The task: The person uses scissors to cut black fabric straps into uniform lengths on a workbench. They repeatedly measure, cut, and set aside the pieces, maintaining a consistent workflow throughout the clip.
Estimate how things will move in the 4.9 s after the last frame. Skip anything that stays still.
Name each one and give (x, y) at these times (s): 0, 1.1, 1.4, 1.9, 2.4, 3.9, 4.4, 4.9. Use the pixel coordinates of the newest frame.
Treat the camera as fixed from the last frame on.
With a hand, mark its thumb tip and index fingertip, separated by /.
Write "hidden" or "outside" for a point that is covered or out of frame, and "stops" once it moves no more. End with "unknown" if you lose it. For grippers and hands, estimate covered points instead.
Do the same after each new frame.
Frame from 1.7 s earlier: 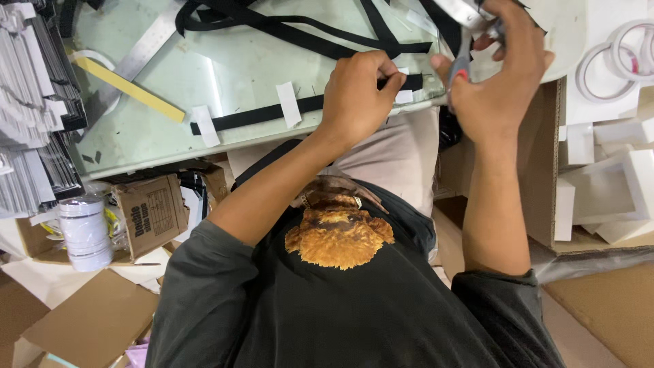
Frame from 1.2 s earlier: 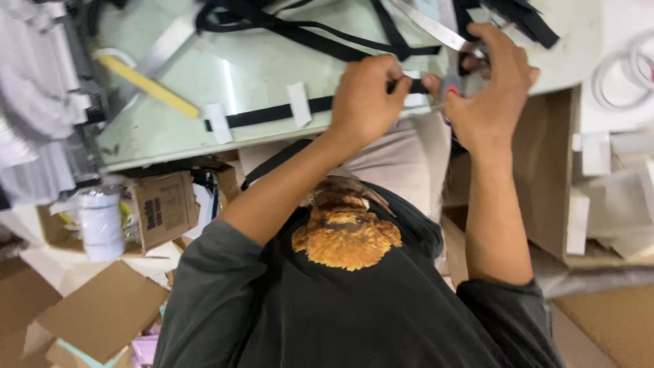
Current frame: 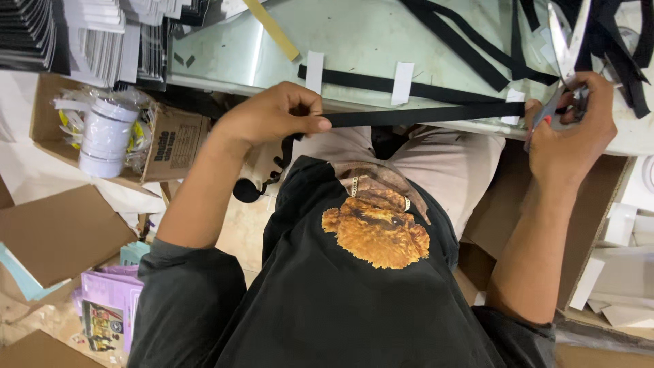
scissors with grey and red handles: (567, 80) (565, 81) (566, 80) (609, 81) (378, 112) (377, 81) (403, 14) (421, 74)
long black strap unwinding from a roll: (342, 120) (309, 74) (308, 72) (320, 38) (346, 11) (348, 25) (321, 41) (372, 123)
left hand: (331, 125)/(300, 126) (289, 68)/(291, 76) (290, 68)/(287, 73) outside (357, 4)/(361, 18) (357, 22)/(357, 34) (326, 38)/(330, 37) (368, 118)/(376, 102)
right hand: (535, 110)/(566, 82) (533, 110)/(563, 84) (531, 109)/(564, 83) (529, 98)/(593, 74) (362, 154)/(367, 132) (351, 107)/(361, 103) (372, 63)/(406, 12) (376, 118)/(399, 85)

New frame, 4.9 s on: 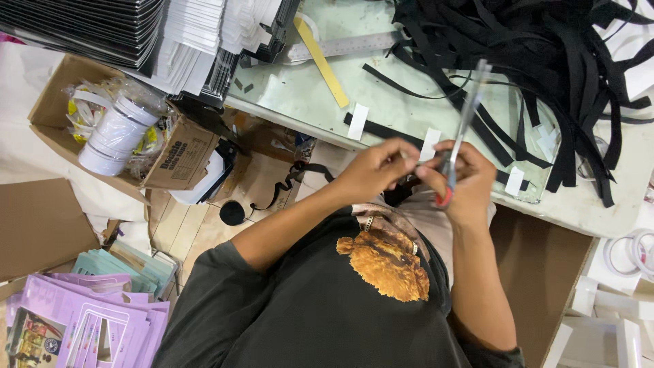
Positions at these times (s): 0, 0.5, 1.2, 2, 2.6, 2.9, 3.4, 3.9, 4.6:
scissors with grey and red handles: (458, 141) (527, 187) (534, 206) (594, 181) (569, 174) (564, 173) (571, 168) (570, 167) (578, 176)
long black strap unwinding from a roll: (409, 172) (423, 203) (462, 209) (521, 179) (501, 176) (420, 154) (372, 127) (355, 117) (356, 107)
left hand: (409, 167)/(414, 156) (439, 209)/(442, 213) (471, 212)/(467, 216) (514, 173)/(500, 182) (498, 175)/(482, 181) (408, 149)/(399, 157) (365, 125)/(358, 132) (344, 108)/(348, 106) (354, 101)/(354, 106)
right hand: (414, 168)/(436, 146) (445, 206)/(475, 180) (476, 212)/(498, 205) (548, 184)/(600, 181) (540, 184)/(577, 175) (536, 186)/(571, 173) (536, 187)/(567, 174) (534, 189)/(567, 174) (536, 180)/(578, 174)

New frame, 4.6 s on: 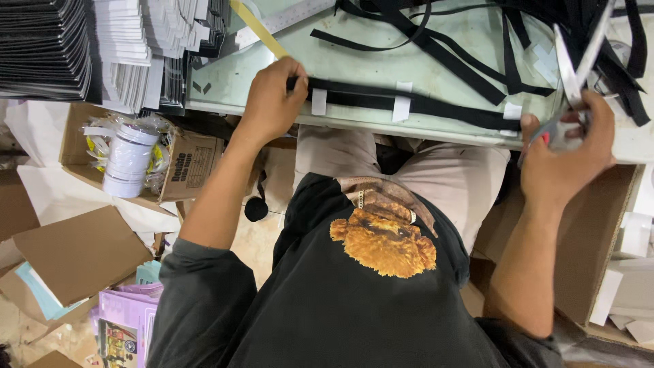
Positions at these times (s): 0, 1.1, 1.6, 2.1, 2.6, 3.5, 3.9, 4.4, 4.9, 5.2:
scissors with grey and red handles: (575, 99) (392, 83) (390, 79) (424, 65) (418, 85) (549, 139) (622, 119) (588, 96) (574, 92) (573, 92)
long black strap unwinding from a roll: (307, 83) (354, 29) (351, 38) (378, 95) (318, 135) (440, 164) (495, 121) (513, 115) (399, 120) (328, 104)
left hand: (302, 77)/(305, 82) (367, 19)/(368, 31) (363, 33)/(364, 43) (366, 110)/(383, 49) (321, 139)/(328, 133) (438, 168)/(441, 165) (501, 122)/(505, 119) (509, 110)/(506, 117) (389, 118)/(377, 131) (318, 105)/(317, 111)
right hand: (527, 115)/(574, 97) (369, 109)/(382, 111) (367, 103)/(380, 99) (379, 113)/(404, 55) (438, 113)/(434, 81) (478, 160)/(508, 147) (557, 136)/(627, 126) (542, 115)/(599, 98) (535, 122)/(578, 99) (538, 129)/(573, 100)

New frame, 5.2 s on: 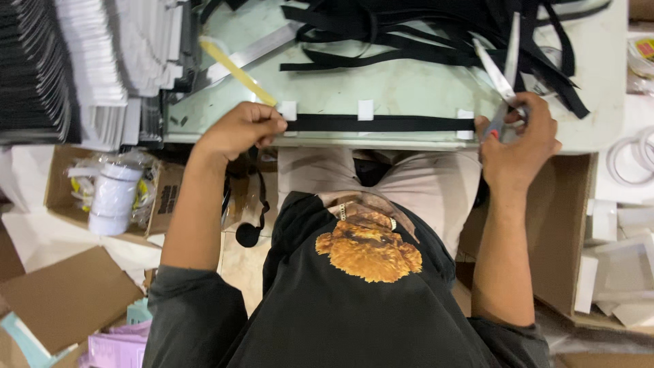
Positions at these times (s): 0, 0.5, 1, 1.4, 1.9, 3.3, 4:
scissors with grey and red handles: (508, 96) (507, 91) (516, 117) (354, 130) (350, 101) (535, 59) (476, 162)
long black strap unwinding from a roll: (294, 126) (279, 119) (275, 91) (313, 74) (304, 76) (400, 130) (441, 118)
left hand: (286, 127)/(286, 133) (268, 116)/(272, 118) (265, 91)/(268, 100) (319, 68)/(323, 76) (309, 74)/(316, 73) (390, 130)/(399, 130) (450, 115)/(456, 120)
right hand: (486, 132)/(508, 103) (481, 126)/(509, 102) (473, 135)/(504, 119) (337, 163)/(344, 136) (329, 129)/(343, 111) (484, 87)/(518, 69) (438, 193)/(455, 159)

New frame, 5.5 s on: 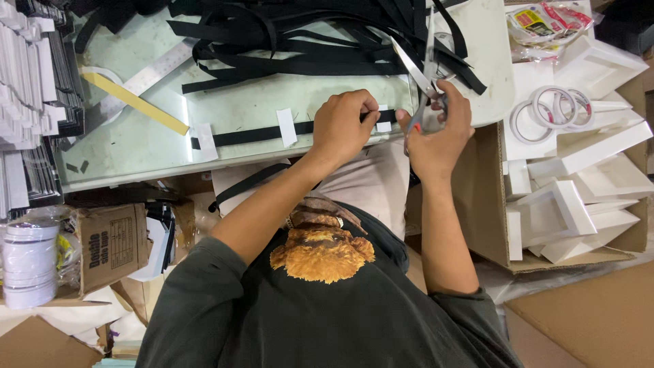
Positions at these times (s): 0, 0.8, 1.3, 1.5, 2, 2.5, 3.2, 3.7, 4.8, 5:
scissors with grey and red handles: (427, 88) (417, 90) (414, 87) (413, 87) (397, 134) (288, 151) (280, 139) (285, 140) (456, 98) (450, 98)
long black strap unwinding from a roll: (378, 117) (256, 155) (201, 147) (195, 145) (199, 120) (243, 121) (239, 112) (247, 124) (370, 112) (393, 122)
left hand: (375, 117)/(375, 113) (243, 160)/(243, 168) (192, 145)/(192, 155) (183, 144)/(187, 145) (197, 119)/(197, 129) (246, 116)/(255, 122) (245, 110)/(251, 114) (254, 121)/(260, 122) (376, 117)/(373, 123) (387, 118)/(388, 124)
right hand: (396, 111)/(438, 83) (389, 113)/(424, 86) (390, 112)/(418, 90) (388, 111)/(417, 89) (364, 161)/(381, 137) (278, 184)/(284, 159) (277, 172)/(283, 157) (275, 173)/(280, 158) (413, 114)/(459, 96) (410, 105)/(453, 88)

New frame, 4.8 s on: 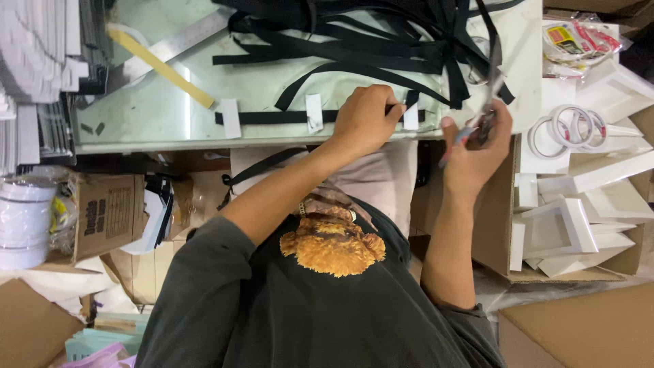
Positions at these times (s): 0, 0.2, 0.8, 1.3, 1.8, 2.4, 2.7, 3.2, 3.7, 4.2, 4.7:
scissors with grey and red handles: (487, 102) (483, 102) (482, 99) (458, 91) (451, 92) (447, 90) (447, 92) (413, 140) (322, 119) (319, 112) (434, 110)
long black strap unwinding from a roll: (399, 106) (420, 119) (414, 115) (413, 114) (397, 117) (232, 125) (217, 123) (222, 68) (282, 80) (278, 78) (364, 130)
left hand: (404, 112)/(399, 118) (415, 114)/(415, 120) (403, 110)/(396, 121) (402, 109)/(389, 119) (383, 120)/(369, 132) (222, 120)/(223, 127) (205, 119)/(209, 124) (233, 61)/(230, 78) (296, 72)/(292, 86) (289, 69)/(288, 82) (369, 130)/(374, 124)
right hand: (441, 114)/(490, 101) (441, 104)/(487, 92) (437, 105)/(483, 92) (426, 109)/(467, 86) (417, 112)/(456, 90) (427, 115)/(448, 95) (428, 118)/(447, 96) (385, 154)/(399, 132) (302, 149)/(308, 128) (303, 139)/(312, 133) (388, 126)/(409, 113)

